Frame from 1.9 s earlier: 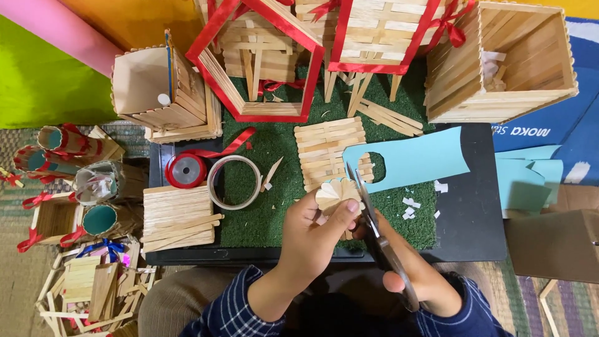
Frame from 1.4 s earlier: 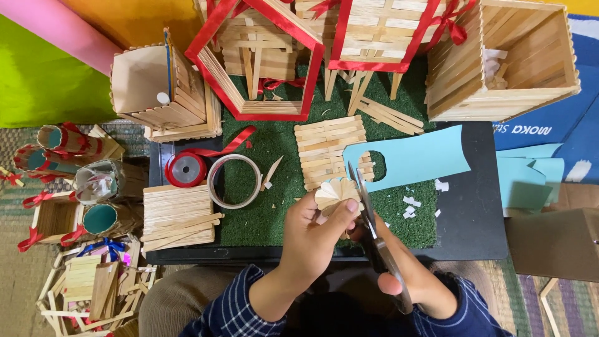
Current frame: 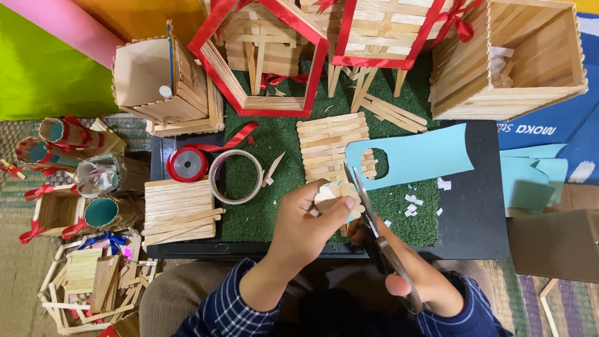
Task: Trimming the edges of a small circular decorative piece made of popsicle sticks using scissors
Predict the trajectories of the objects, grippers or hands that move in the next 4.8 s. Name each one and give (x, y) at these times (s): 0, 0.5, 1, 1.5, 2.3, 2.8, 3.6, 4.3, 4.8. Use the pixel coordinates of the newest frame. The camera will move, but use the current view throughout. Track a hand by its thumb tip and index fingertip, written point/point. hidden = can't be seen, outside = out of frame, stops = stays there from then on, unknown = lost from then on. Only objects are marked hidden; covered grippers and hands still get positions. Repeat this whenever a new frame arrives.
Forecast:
flower-shaped popsicle stick disc: (338, 200) (339, 201) (339, 200) (323, 185) (332, 184) (331, 182) (338, 178) (326, 163) (336, 173)
left hand: (348, 206)/(351, 203) (349, 205)/(348, 207) (349, 204)/(352, 201) (338, 191)/(334, 168) (347, 202)/(321, 156) (343, 203)/(321, 168) (346, 199)/(334, 168) (326, 186)/(316, 148) (331, 193)/(320, 160)
right hand: (407, 281)/(360, 216) (408, 285)/(359, 213) (404, 286)/(361, 214) (405, 275)/(362, 208) (402, 280)/(358, 209) (404, 282)/(354, 208) (404, 281)/(358, 212) (396, 272)/(364, 214) (394, 272)/(368, 215)

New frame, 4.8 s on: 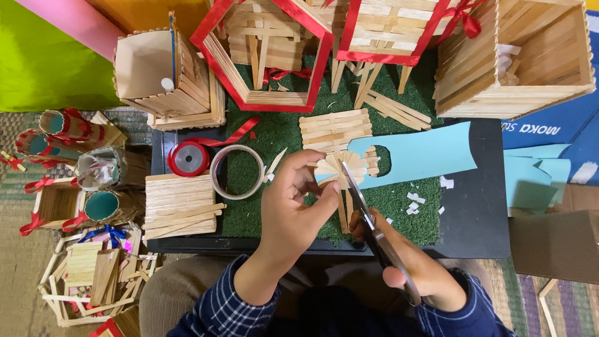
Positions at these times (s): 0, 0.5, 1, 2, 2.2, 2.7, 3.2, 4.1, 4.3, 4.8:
scissors with dark brown handles: (377, 234) (375, 234) (375, 234) (371, 230) (371, 230) (370, 232) (389, 171) stops
flower-shaped popsicle stick disc: (341, 170) (342, 170) (341, 170) (339, 168) (339, 169) (334, 166) (313, 158) (374, 205) (380, 211) (351, 178)
left hand: (336, 191)/(325, 157) (336, 191)/(323, 158) (335, 191)/(325, 157) (337, 191)/(322, 165) (335, 193)/(322, 165) (332, 190)/(320, 148) (323, 169)/(292, 148) (382, 202)/(379, 211) (391, 202)/(382, 214) (362, 189)/(355, 173)
right hand: (397, 272)/(370, 214) (401, 272)/(367, 214) (404, 272)/(360, 213) (404, 273)/(352, 216) (401, 269)/(354, 213) (400, 271)/(345, 220) (382, 196)/(414, 180) (388, 200)/(387, 200) (390, 200)/(392, 204) (424, 183)/(417, 195)

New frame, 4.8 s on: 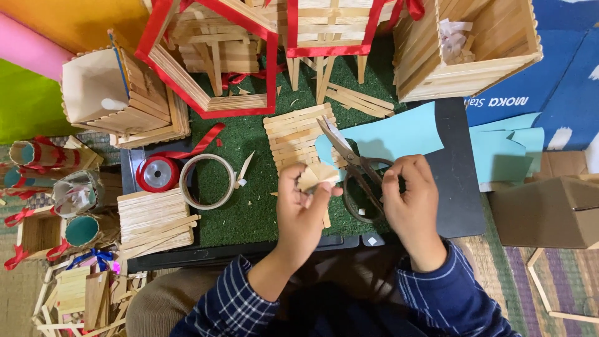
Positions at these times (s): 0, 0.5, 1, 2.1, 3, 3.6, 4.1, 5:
scissors with dark brown handles: (358, 166) (359, 166) (364, 188) (342, 228) (340, 226) (337, 225) (346, 220) (341, 224)
flower-shaped popsicle stick disc: (317, 177) (299, 174) (271, 169) (294, 180) (294, 179) (294, 175) (270, 161) (296, 167)
left hand: (330, 187)/(321, 171) (313, 181)/(297, 163) (284, 177)/(262, 151) (312, 197)/(281, 161) (309, 196)/(287, 161) (300, 192)/(281, 153) (279, 180)/(246, 149) (297, 186)/(277, 154)
right hand: (394, 172)/(388, 186) (359, 195)/(385, 173) (361, 225)/(356, 205) (357, 262)/(319, 219) (358, 260)/(319, 213) (358, 262)/(324, 209) (368, 253)/(325, 209) (361, 259)/(323, 205)

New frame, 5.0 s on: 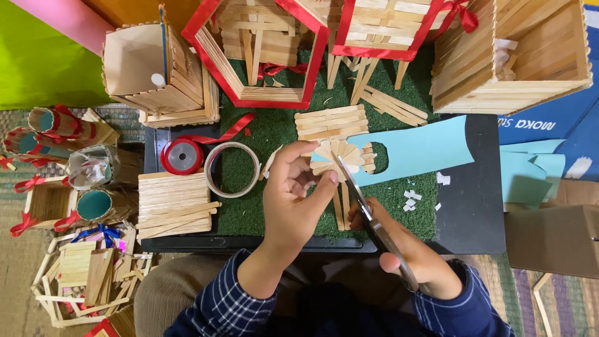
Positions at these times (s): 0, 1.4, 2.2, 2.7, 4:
left hand: (334, 179)/(318, 146) (334, 182)/(320, 156) (333, 183)/(324, 156) (331, 181)/(316, 154) (338, 184)/(323, 159)
right hand: (397, 259)/(349, 202) (393, 260)/(346, 209) (391, 261)/(354, 205) (385, 257)/(339, 221) (394, 263)/(345, 209)

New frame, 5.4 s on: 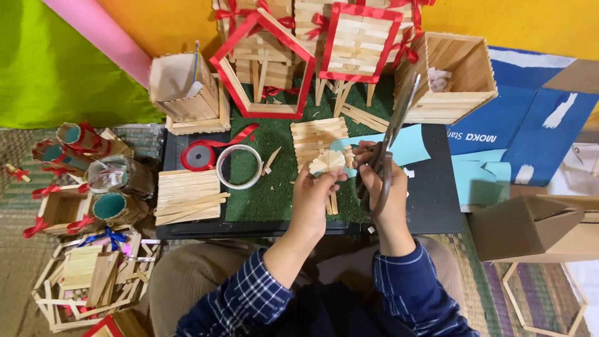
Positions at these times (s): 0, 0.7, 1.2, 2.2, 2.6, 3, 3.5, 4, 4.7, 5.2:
scissors with dark brown handles: (385, 145) (352, 173) (347, 168) (349, 176) (339, 208) (340, 207) (375, 170) (376, 171) (369, 166) (351, 185)
flower-shaped popsicle stick disc: (328, 165) (318, 170) (319, 171) (302, 164) (273, 156) (283, 157) (330, 182) (332, 187) (307, 170) (296, 167)
left hand: (337, 174)/(332, 164) (326, 177)/(320, 170) (324, 182)/(323, 176) (311, 174)/(304, 163) (282, 169)/(266, 146) (291, 178)/(258, 151) (337, 189)/(330, 182) (338, 190)/(339, 184) (316, 175)/(314, 169) (310, 172)/(300, 162)
right hand: (361, 163)/(358, 161) (344, 178)/(348, 174) (341, 178)/(345, 171) (339, 178)/(346, 179) (353, 237)/(318, 217) (349, 226)/(318, 210) (348, 183)/(346, 186) (349, 185)/(350, 189) (346, 181)/(348, 186) (338, 196)/(336, 199)

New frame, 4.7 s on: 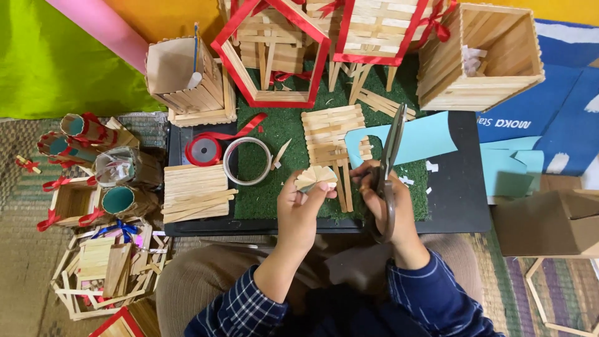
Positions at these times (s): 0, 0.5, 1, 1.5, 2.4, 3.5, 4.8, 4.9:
scissors with dark brown handles: (387, 173) (365, 195) (344, 218) (348, 219) (343, 221) (340, 221) (338, 216) (338, 216)
flower-shaped popsicle stick disc: (315, 178) (303, 173) (302, 181) (302, 183) (299, 179) (298, 167) (312, 166) (313, 166)
left hand: (326, 184)/(323, 176) (319, 179)/(308, 166) (315, 191)/(306, 174) (315, 198)/(290, 169) (304, 195)/(282, 175) (301, 184)/(282, 160) (305, 185)/(296, 165) (306, 184)/(295, 163)
right hand: (360, 190)/(361, 194) (351, 209)/(347, 208) (350, 238)/(321, 217) (354, 240)/(323, 213) (354, 244)/(325, 226) (349, 244)/(319, 214) (352, 242)/(324, 224) (351, 242)/(322, 223)

